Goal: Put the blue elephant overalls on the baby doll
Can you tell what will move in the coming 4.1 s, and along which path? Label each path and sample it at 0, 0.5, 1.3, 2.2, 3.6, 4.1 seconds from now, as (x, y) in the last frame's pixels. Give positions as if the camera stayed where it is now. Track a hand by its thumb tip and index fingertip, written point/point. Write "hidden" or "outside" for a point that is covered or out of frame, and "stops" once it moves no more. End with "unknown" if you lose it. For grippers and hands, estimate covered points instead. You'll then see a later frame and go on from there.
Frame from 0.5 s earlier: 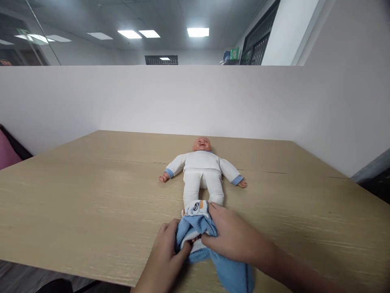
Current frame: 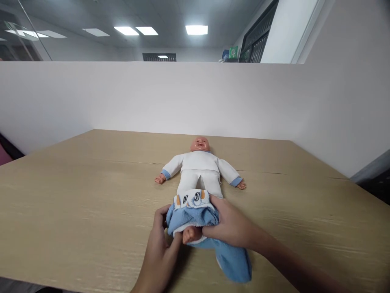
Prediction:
blue elephant overalls: (202, 223) (205, 214) (214, 220) (206, 226) (216, 218) (219, 220)
left hand: (181, 221)/(176, 209) (179, 204)/(180, 203) (208, 208)/(211, 195) (215, 210)/(212, 205) (203, 221)/(213, 213) (209, 223)/(218, 217)
right hand: (201, 230)/(193, 204) (201, 222)/(193, 193) (219, 210)/(208, 195) unknown

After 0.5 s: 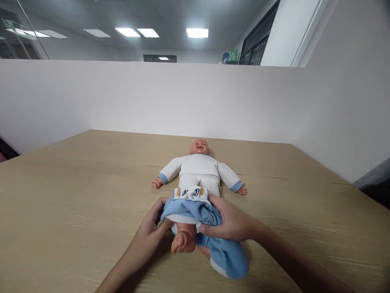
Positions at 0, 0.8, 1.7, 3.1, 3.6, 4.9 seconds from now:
blue elephant overalls: (204, 223) (213, 230) (205, 236) (216, 228) (219, 230) (212, 218)
left hand: (176, 212)/(177, 210) (207, 218)/(211, 202) (215, 219)/(211, 213) (202, 231)/(213, 222) (208, 234)/(217, 227) unknown
right hand: (200, 233)/(191, 199) (218, 218)/(207, 201) unknown

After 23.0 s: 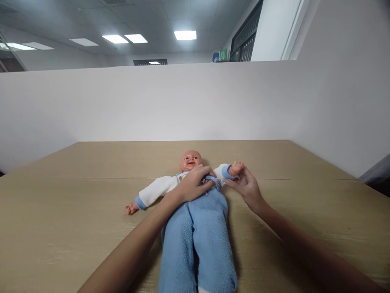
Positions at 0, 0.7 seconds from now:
left hand: (215, 181)/(213, 181) (207, 172)/(203, 175)
right hand: (225, 181)/(231, 168) (212, 187)/(209, 187)

